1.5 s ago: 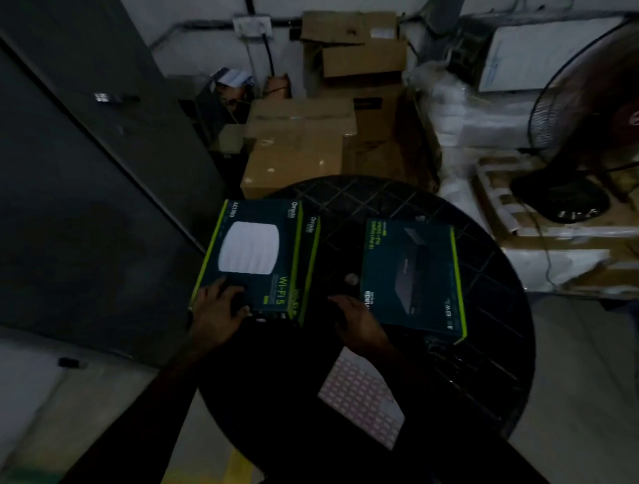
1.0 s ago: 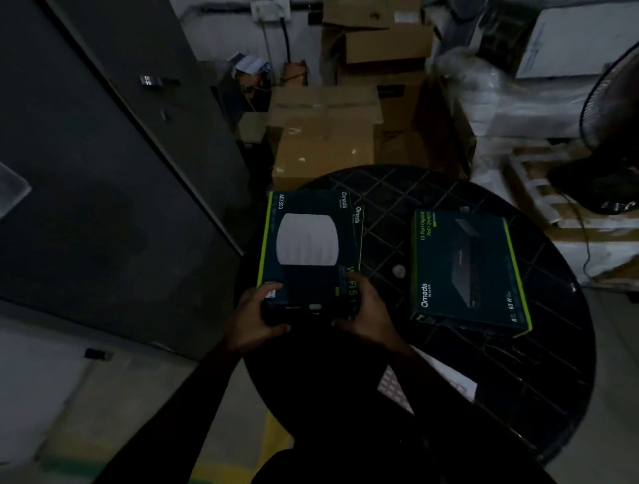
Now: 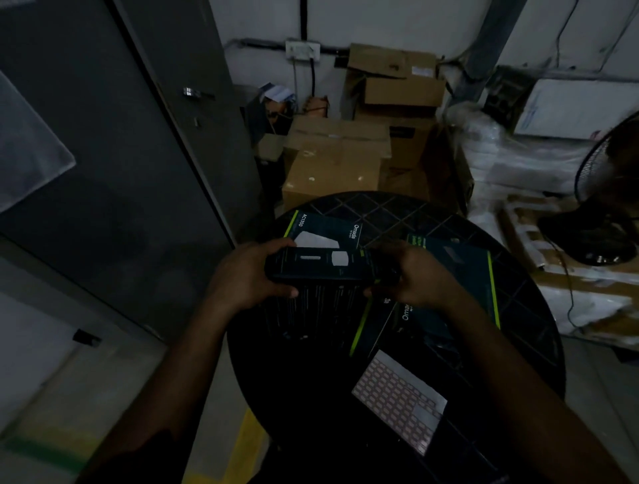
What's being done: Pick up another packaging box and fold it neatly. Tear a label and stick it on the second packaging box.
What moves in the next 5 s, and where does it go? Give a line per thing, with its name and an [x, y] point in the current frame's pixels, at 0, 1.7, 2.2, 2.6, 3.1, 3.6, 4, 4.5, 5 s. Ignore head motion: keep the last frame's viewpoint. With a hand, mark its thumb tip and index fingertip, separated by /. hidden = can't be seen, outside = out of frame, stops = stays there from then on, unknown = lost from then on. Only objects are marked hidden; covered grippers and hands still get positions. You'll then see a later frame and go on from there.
teal Omada AC1350 Wi-Fi box: [321, 284] [330, 292] [335, 287] [336, 287] [336, 280] stops
sheet of red-bordered labels: [399, 401] [399, 401] [396, 398] [383, 387] [359, 366] [360, 345] [357, 343] [353, 345] [350, 349]
left hand: [301, 296]/[298, 243] [357, 313]/[357, 267] [357, 321]/[356, 267] [367, 335]/[380, 288] [377, 340]/[362, 335] [371, 321]/[359, 324] stops
right hand: [364, 294]/[364, 248] [416, 298]/[413, 271] [404, 422]/[428, 385] unknown

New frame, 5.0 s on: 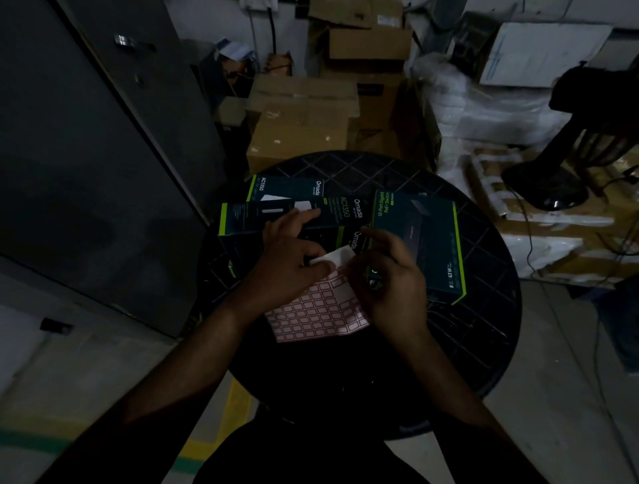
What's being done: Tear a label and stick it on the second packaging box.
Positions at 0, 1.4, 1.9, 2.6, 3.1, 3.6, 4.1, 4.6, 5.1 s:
sheet of red-bordered labels: [319, 302] [334, 349] stops
small red-bordered label: hidden [359, 267] [294, 233] [293, 230] [296, 232] [293, 232] [291, 226] [292, 223] [293, 220]
left hand: [331, 265]/[324, 272] [300, 246]/[307, 215] [275, 237]/[277, 227] [273, 240]/[284, 228] [275, 234]/[289, 225] [274, 234]/[292, 222] [273, 231]/[281, 224] [271, 237]/[279, 232] [254, 228]/[258, 221]
right hand: [348, 267]/[352, 262] [359, 285]/[365, 275] [299, 241]/[297, 242] [292, 239]/[292, 239] [292, 239]/[296, 240] [309, 243]/[316, 246] [313, 225]/[323, 214] [297, 235]/[290, 224] [340, 222]/[341, 210]

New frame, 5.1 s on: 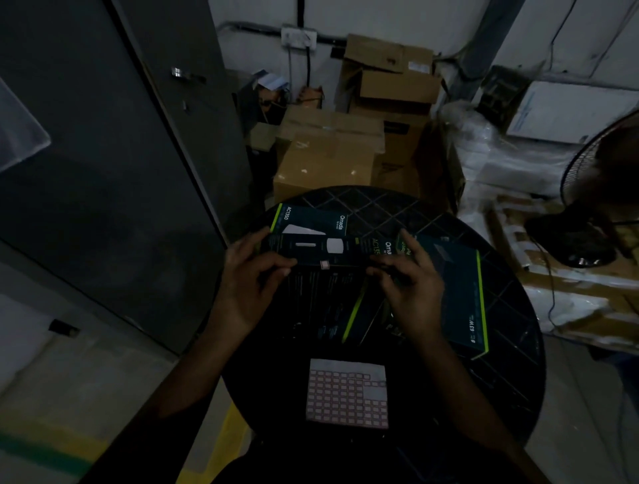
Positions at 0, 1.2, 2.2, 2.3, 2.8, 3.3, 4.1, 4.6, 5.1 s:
teal Omada AC1350 Wi-Fi box: [327, 281] [306, 283] [312, 303] [327, 301] [345, 297] [324, 288] [337, 289] [339, 289] [342, 284]
left hand: [286, 268]/[290, 262] [313, 301]/[320, 232] [294, 314]/[301, 263] [299, 315]/[308, 261] [321, 290]/[323, 251] [291, 274]/[296, 255] [274, 276]/[276, 253] [336, 309]/[357, 263] [349, 314]/[364, 270]
right hand: [372, 271]/[374, 260] [314, 308]/[330, 254] [393, 309]/[391, 246] [384, 298]/[390, 239] [373, 311]/[373, 241] [330, 282]/[323, 253] [399, 285]/[402, 271] [376, 364]/[389, 326] [371, 396]/[384, 365]

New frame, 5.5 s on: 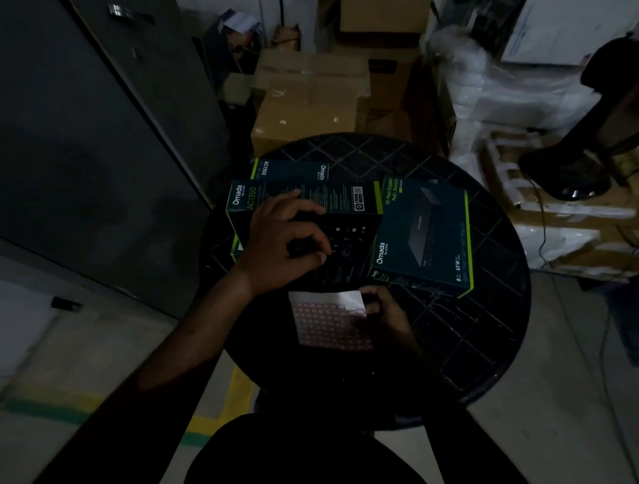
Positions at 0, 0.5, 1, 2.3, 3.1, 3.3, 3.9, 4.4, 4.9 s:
teal Omada AC1350 Wi-Fi box: [310, 228] [308, 213] [307, 208] [311, 218] [308, 223] [304, 225] [302, 230] stops
sheet of red-bordered labels: [330, 320] [314, 301] [325, 281] [336, 325] stops
left hand: [327, 253]/[327, 250] [338, 272]/[331, 253] [330, 258]/[320, 256] [335, 246]/[331, 207] [292, 205]/[291, 195] [291, 206]/[290, 196] [288, 211]/[291, 202] [286, 217]/[292, 204] [288, 222]/[291, 204]
right hand: [351, 321]/[358, 293] [340, 288]/[355, 258] [352, 254]/[349, 254] [365, 317]/[380, 303] [322, 225]/[324, 214] [322, 205]/[317, 205] [307, 203]/[300, 161] [288, 190]/[280, 158] [295, 195]/[288, 159]

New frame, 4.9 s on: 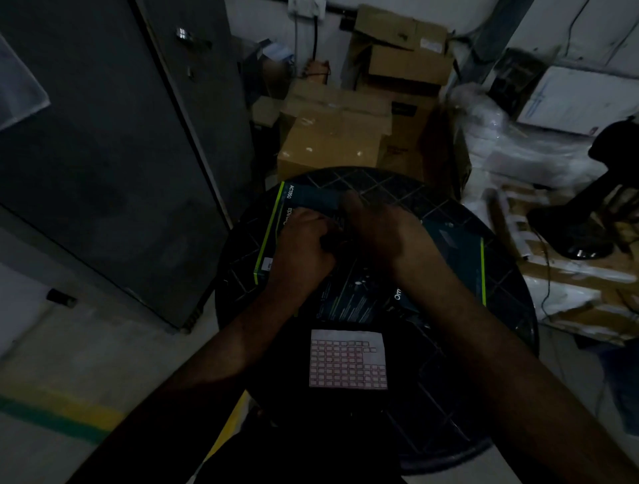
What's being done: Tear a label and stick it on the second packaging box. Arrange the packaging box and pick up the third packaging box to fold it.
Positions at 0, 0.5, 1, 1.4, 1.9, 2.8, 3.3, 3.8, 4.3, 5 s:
teal Omada AC1350 Wi-Fi box: [344, 264] [346, 263] [348, 269] [350, 270] [348, 270] [353, 268] [345, 264] [335, 264] [323, 277] [351, 261]
left hand: [330, 253]/[335, 236] [340, 246]/[337, 236] [336, 254]/[336, 241] [344, 256]/[338, 241] [345, 252]/[346, 243] [303, 241]/[307, 227] [281, 231]/[288, 215] [334, 266]/[341, 193] [267, 232]/[262, 182] [271, 234]/[283, 250]
right hand: [345, 229]/[342, 195] [354, 262]/[345, 241] [353, 247]/[354, 243] [359, 252]/[365, 235] [362, 254]/[362, 251] [407, 257]/[409, 251] [383, 281]/[396, 242] [337, 267]/[343, 210] [404, 288]/[407, 252] [439, 277]/[447, 221]

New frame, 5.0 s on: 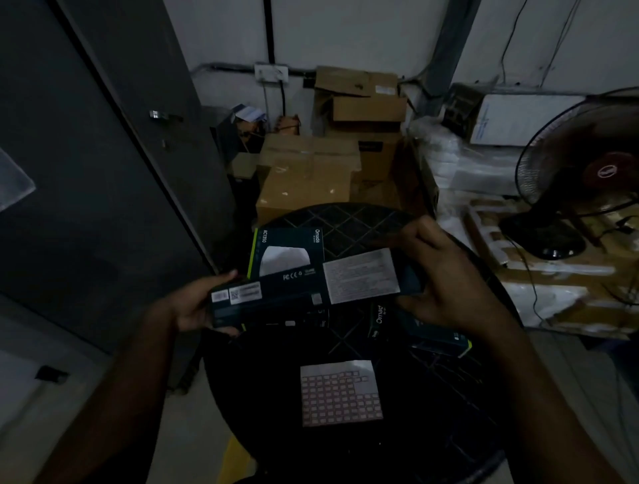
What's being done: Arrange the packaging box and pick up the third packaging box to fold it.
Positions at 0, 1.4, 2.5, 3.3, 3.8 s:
teal Omada AC1350 Wi-Fi box: [312, 289] [417, 280] [429, 285] stops
teal Omada AC1350 Wi-Fi box: [286, 259] [286, 259] [286, 266] [285, 252] [295, 273]
left hand: [239, 275]/[254, 289] [378, 310]/[362, 272] [268, 325]/[253, 307] [270, 278]/[250, 238] [272, 273]/[256, 237]
right hand: [385, 292]/[381, 241] [454, 298]/[467, 281] [320, 321]/[323, 296] [326, 275]/[327, 237] [327, 267]/[333, 233]

